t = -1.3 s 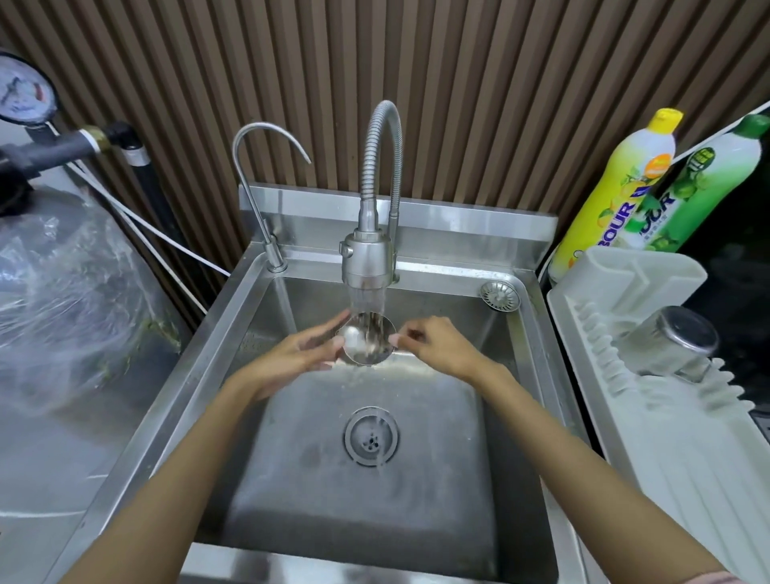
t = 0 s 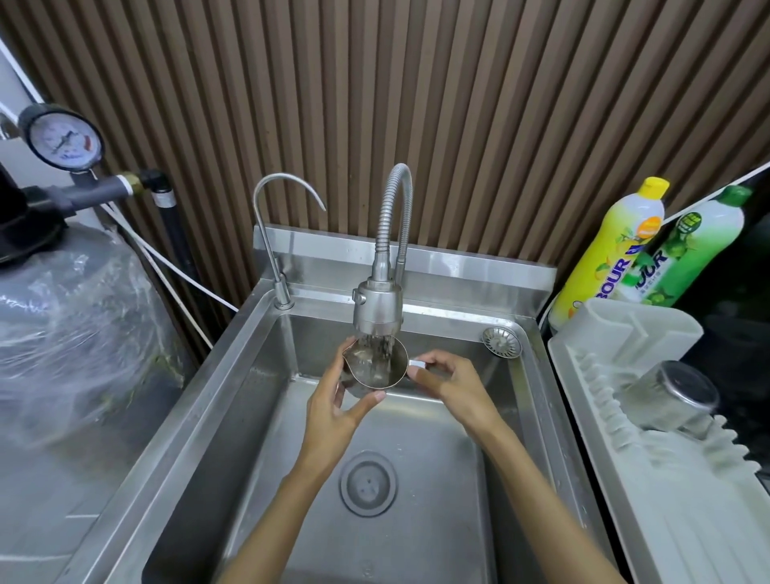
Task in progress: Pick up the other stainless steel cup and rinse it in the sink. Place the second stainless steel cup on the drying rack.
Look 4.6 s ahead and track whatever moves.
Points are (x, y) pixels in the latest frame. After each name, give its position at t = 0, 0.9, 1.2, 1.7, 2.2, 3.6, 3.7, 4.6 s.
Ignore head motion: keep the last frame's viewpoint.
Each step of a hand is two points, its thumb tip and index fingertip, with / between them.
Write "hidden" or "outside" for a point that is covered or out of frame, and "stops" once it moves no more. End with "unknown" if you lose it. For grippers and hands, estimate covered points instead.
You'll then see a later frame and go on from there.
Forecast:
stainless steel cup: (375, 365) (378, 370) (370, 375) (375, 378) (378, 372) (363, 382) (365, 387) (540, 376)
left hand: (385, 394)/(356, 338) (389, 402)/(362, 344) (387, 394)/(357, 337) (385, 399)/(361, 343) (391, 397)/(365, 340) (343, 356)/(373, 394) (356, 354)/(382, 387) (547, 411)/(534, 370)
right hand: (407, 368)/(407, 369) (410, 367)/(416, 372) (405, 369)/(403, 372) (408, 357)/(405, 373) (405, 360)/(411, 371) (373, 378)/(386, 383) (374, 390)/(384, 386) (524, 391)/(545, 349)

